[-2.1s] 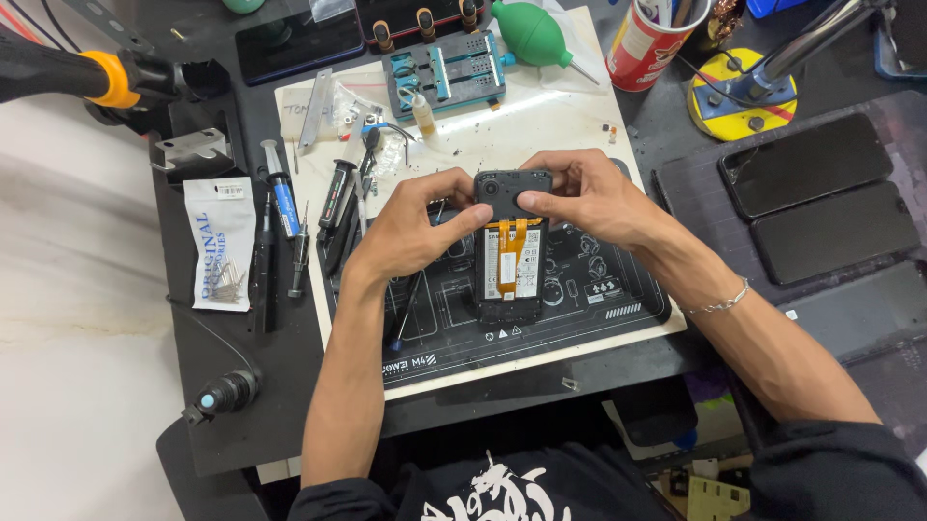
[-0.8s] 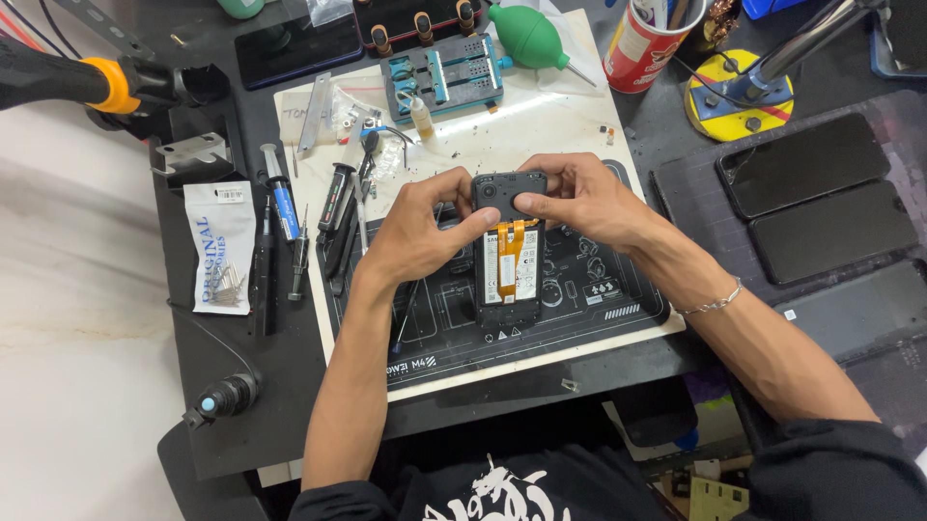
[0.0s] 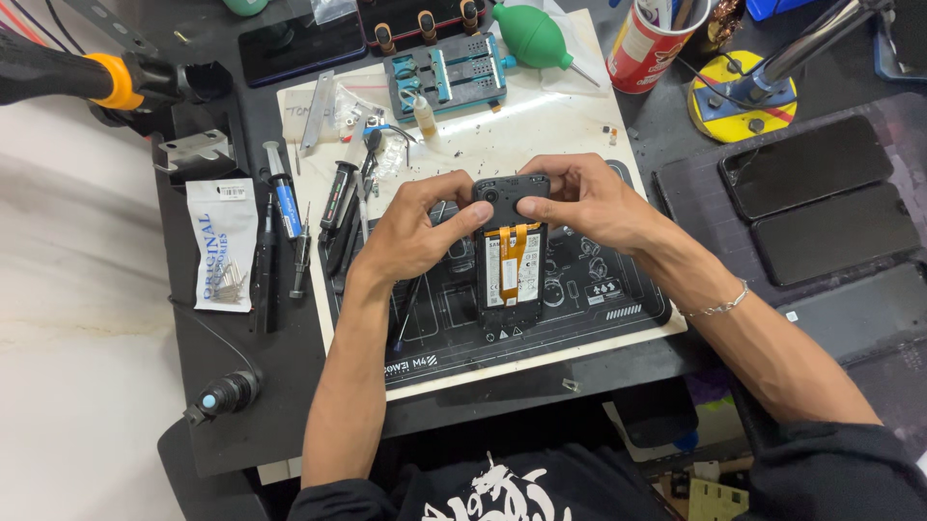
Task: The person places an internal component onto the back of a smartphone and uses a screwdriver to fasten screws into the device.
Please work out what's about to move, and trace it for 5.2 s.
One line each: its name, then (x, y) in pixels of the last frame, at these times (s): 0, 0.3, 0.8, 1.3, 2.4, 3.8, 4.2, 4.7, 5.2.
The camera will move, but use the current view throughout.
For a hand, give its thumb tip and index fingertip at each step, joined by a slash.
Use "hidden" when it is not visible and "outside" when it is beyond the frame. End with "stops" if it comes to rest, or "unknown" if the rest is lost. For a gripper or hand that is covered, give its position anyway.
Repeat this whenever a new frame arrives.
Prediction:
left hand: (487, 212)/(469, 220) (483, 195)/(481, 208) (482, 190)/(479, 205) (480, 196)/(474, 207) (485, 216)/(472, 210) (482, 204)/(472, 211) (482, 197)/(475, 213) (460, 199)/(476, 214) (480, 218)/(465, 217)
right hand: (520, 207)/(514, 196) (519, 207)/(509, 194) (512, 211)/(506, 195) (518, 231)/(507, 221) (511, 226)/(505, 215) (492, 231)/(493, 209) (490, 233)/(488, 207) (498, 231)/(495, 208) (496, 233)/(497, 214)

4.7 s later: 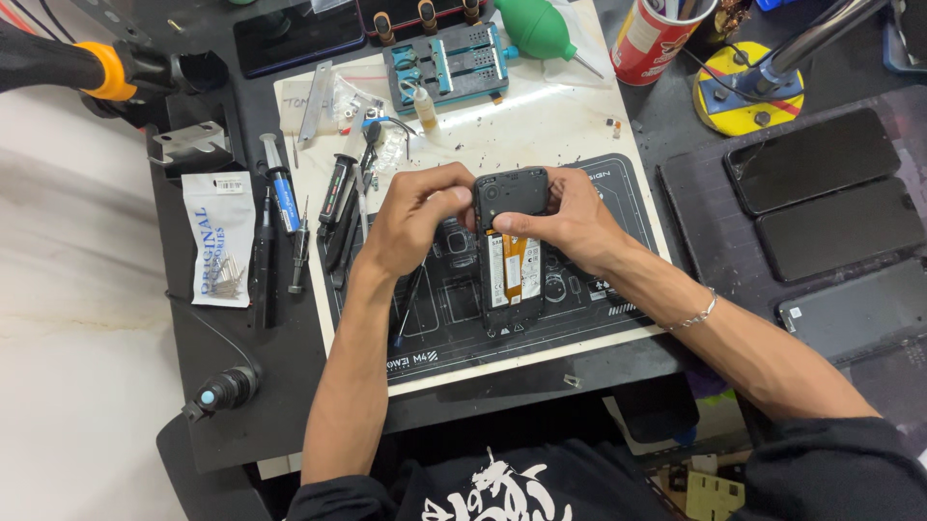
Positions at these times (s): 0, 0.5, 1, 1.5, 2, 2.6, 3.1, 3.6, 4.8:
left hand: (462, 193)/(478, 208) (483, 213)/(467, 211) (477, 222)/(474, 213) (490, 215)/(475, 218) (491, 216)/(468, 219) (491, 209)/(476, 206) (493, 206)/(485, 200) (488, 202)/(465, 209) (473, 208)/(470, 179)
right hand: (500, 226)/(498, 202) (499, 229)/(500, 208) (504, 226)/(499, 201) (503, 225)/(498, 196) (509, 213)/(499, 193) (522, 212)/(508, 189) (525, 201)/(517, 180) (527, 202)/(511, 183) (521, 197)/(521, 169)

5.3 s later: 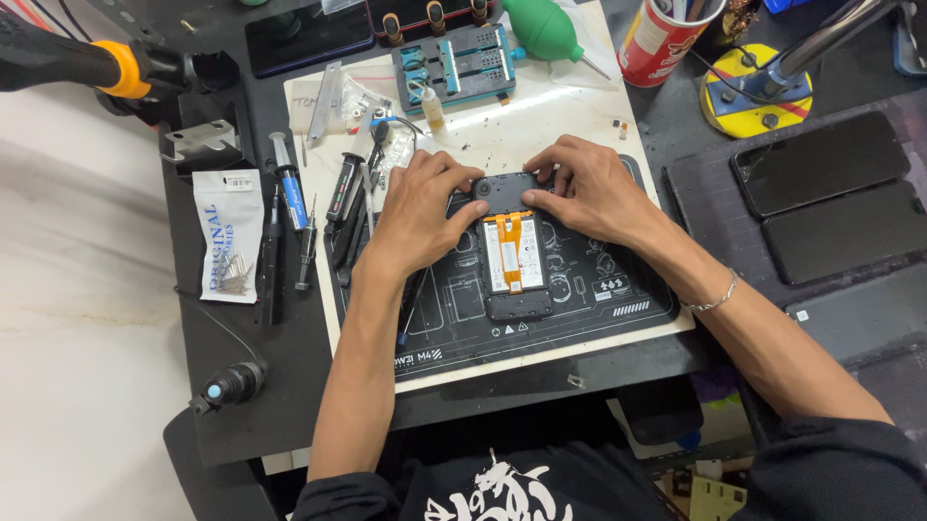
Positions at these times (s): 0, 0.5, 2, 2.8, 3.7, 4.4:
black and blue precision screwdriver: (414, 302) (414, 302) (396, 146) (423, 119) (436, 114) (451, 126)
left hand: (483, 210)/(479, 177) (482, 210)/(461, 183) (376, 148)/(377, 149) (409, 122)/(408, 116) (424, 113)/(421, 115) (441, 116)/(428, 123)
right hand: (527, 201)/(531, 172) (524, 204)/(510, 195) (543, 185)/(538, 173) (536, 150)/(516, 122) (528, 148)/(526, 129) (523, 152)/(525, 144)

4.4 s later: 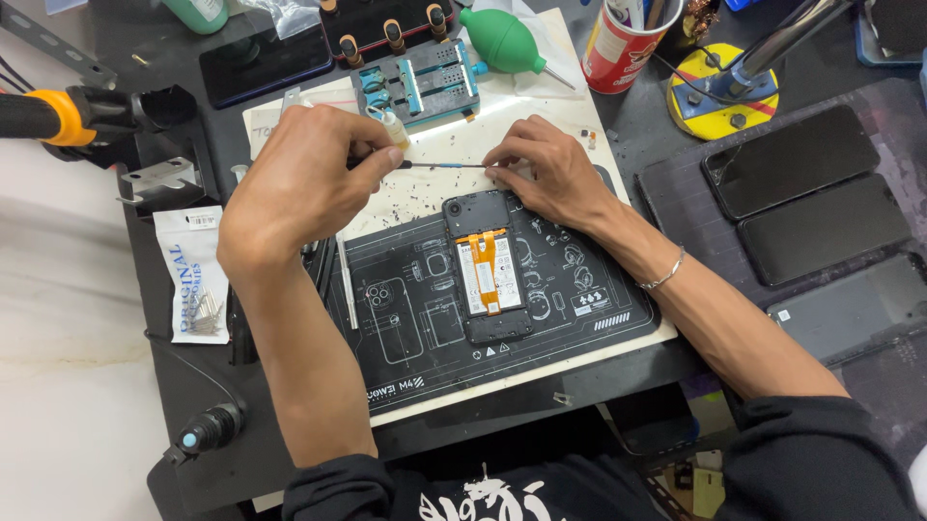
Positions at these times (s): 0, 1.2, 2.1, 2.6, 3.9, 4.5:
left hand: (397, 152)/(386, 157) (401, 141)/(379, 125) (437, 138)/(405, 142) (436, 158)/(415, 154) (440, 149)/(413, 133) (446, 164)/(436, 107)
right hand: (489, 173)/(491, 165) (491, 170)/(493, 164) (483, 215)/(484, 184) stops

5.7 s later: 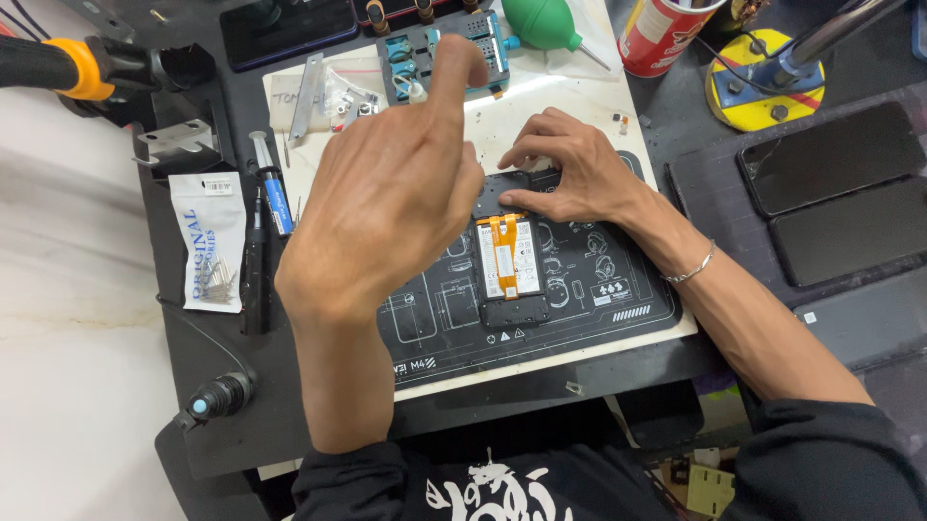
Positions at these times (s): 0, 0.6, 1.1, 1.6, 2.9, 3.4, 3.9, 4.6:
left hand: (468, 136)/(467, 76) (491, 128)/(462, 90) (483, 124)/(467, 82) (482, 130)/(464, 83) (474, 135)/(461, 70) (476, 141)/(461, 75) (472, 144)/(474, 66) (477, 134)/(465, 74)

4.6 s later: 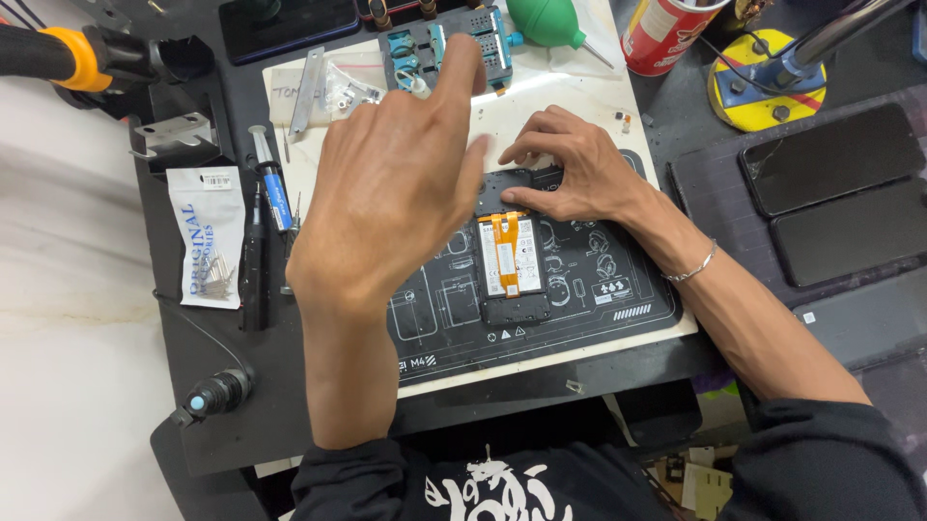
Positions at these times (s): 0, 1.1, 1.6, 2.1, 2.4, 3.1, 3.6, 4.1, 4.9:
left hand: (481, 131)/(470, 70) (410, 127)/(397, 93) (413, 126)/(400, 96) (408, 125)/(393, 92) stops
right hand: (504, 197)/(507, 163) (516, 208)/(481, 202) (514, 204)/(474, 194) (520, 212)/(475, 181) (518, 209)/(495, 189) (520, 207)/(480, 186) (522, 213)/(480, 198) (522, 208)/(482, 187) (521, 211)/(488, 203)

